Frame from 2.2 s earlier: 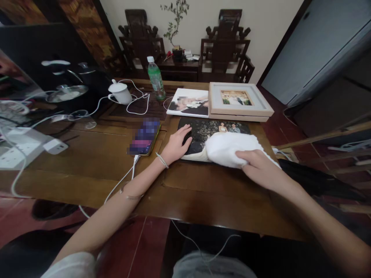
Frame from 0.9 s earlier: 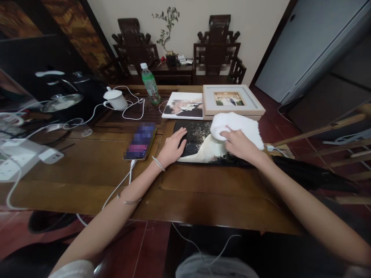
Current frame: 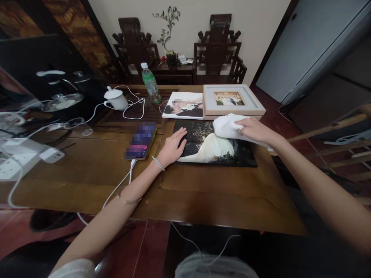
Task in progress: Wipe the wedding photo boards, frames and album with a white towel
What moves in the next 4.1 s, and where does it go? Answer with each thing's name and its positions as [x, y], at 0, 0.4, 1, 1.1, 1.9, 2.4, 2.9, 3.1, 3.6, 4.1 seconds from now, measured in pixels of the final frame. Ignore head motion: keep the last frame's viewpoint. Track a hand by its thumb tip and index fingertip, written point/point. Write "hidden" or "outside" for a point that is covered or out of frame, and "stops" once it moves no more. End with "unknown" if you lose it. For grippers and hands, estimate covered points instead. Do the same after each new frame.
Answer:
white towel: [233, 127] [240, 140] [215, 128] [211, 123] [214, 129] [208, 154] [191, 121] [209, 124] [247, 158] [227, 125]
left hand: [186, 140]/[189, 132] [186, 140]/[189, 132] [186, 140]/[190, 132] [186, 140]/[189, 132] [185, 135]/[190, 128] [182, 132]/[186, 123] [186, 140]/[188, 133] stops
right hand: [242, 131]/[240, 133] [249, 155]/[251, 157] [220, 135]/[217, 137] [215, 130]/[210, 133] [210, 139]/[204, 142] [219, 169]/[214, 176] [191, 123]/[186, 124] [215, 126]/[212, 127] [255, 179]/[262, 182] [222, 137]/[214, 138]

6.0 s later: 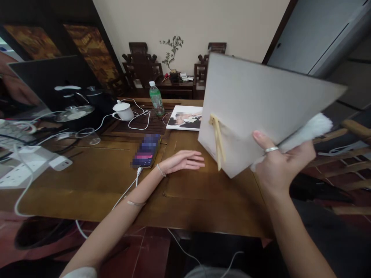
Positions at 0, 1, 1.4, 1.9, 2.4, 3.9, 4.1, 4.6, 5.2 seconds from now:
white towel: [307, 133] [325, 140] [247, 158] [245, 157] [244, 155] [245, 161] [251, 172] [233, 135] [244, 157]
large wedding photo board with stand: [255, 112] [214, 146] [213, 153] stops
left hand: [196, 153]/[202, 155] [181, 140]/[186, 140] [183, 144]/[188, 145] [184, 147]/[174, 158] [193, 156]/[188, 144] [192, 154]/[190, 143] unknown
right hand: [258, 133]/[274, 128] [290, 170]/[287, 176] [254, 179]/[245, 183] [246, 179]/[236, 181] [242, 175]/[232, 175] [248, 182]/[235, 181] [255, 194]/[240, 193] [234, 144]/[228, 145] [246, 175]/[235, 173]

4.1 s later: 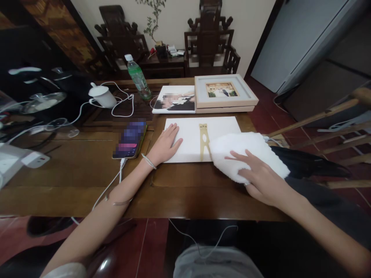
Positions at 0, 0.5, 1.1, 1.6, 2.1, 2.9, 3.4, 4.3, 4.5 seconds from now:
white towel: [246, 154] [227, 114] [239, 139] [234, 126] [232, 132] [215, 146] [209, 134] [203, 136] [209, 159]
right hand: [249, 178]/[234, 177] [229, 125]/[222, 127] [240, 158]/[229, 157] [234, 145]/[224, 142] [233, 148]/[224, 147] [208, 165]/[193, 163] [203, 153]/[191, 153] [195, 155]/[185, 154] [199, 180]/[187, 180]

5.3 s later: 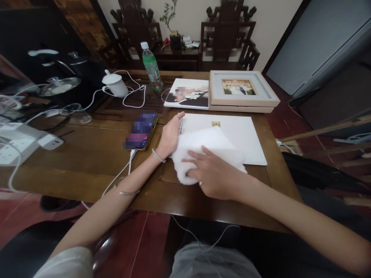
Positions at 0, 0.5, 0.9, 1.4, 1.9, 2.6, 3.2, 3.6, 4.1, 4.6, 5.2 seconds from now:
white towel: [206, 153] [206, 113] [216, 110] [258, 153] [247, 117] [250, 144] [245, 122] [253, 157] [247, 121] [256, 148] [226, 160]
left hand: [177, 118]/[185, 113] [189, 135]/[195, 128] [189, 135]/[193, 128] [190, 135]/[193, 128] [190, 134]/[193, 128] [190, 134]/[193, 128] [190, 134]/[193, 128] [190, 134]/[193, 128] [190, 137]/[193, 127] stops
right hand: [199, 174]/[187, 175] [196, 119]/[191, 120] [208, 112]/[201, 115] [266, 172]/[258, 178] [247, 128]/[246, 128] [261, 151]/[260, 156] [250, 127]/[248, 129] [273, 178]/[269, 182] [243, 140]/[229, 134] [264, 167]/[244, 162] [222, 183]/[205, 182]

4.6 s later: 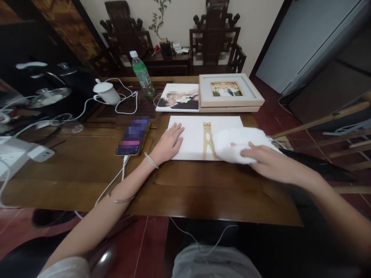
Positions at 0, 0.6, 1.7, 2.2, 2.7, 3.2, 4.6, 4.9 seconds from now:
white towel: [243, 145] [217, 158] [208, 126] [211, 154] [194, 128] [214, 139] [249, 157] [239, 135]
left hand: [182, 139]/[185, 128] [182, 138]/[184, 127] [179, 136]/[182, 126] [178, 137]/[182, 126] [168, 123]/[173, 118] [181, 136]/[183, 126] stops
right hand: [252, 163]/[234, 160] [214, 181]/[198, 181] [202, 142]/[190, 140] [194, 174]/[190, 172] [180, 144]/[176, 141] [207, 151]/[200, 154] [258, 179]/[245, 184] [243, 143]/[236, 147]

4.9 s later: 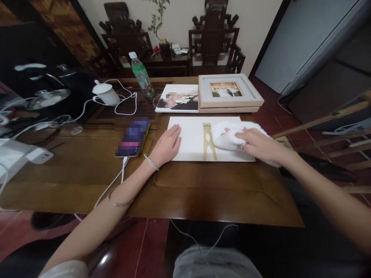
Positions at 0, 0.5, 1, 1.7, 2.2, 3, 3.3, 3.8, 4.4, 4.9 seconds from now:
white towel: [239, 136] [238, 130] [243, 134] [249, 156] [230, 116] [238, 138] [232, 122] [247, 156] [217, 135] [214, 140]
right hand: [243, 144]/[236, 148] [241, 145]/[237, 149] [250, 153]/[234, 153] [262, 179]/[247, 185] [238, 128]/[233, 128] [249, 154]/[238, 156] [233, 135]/[224, 136] [261, 175]/[245, 177] [215, 155]/[198, 152] [221, 153]/[205, 156]

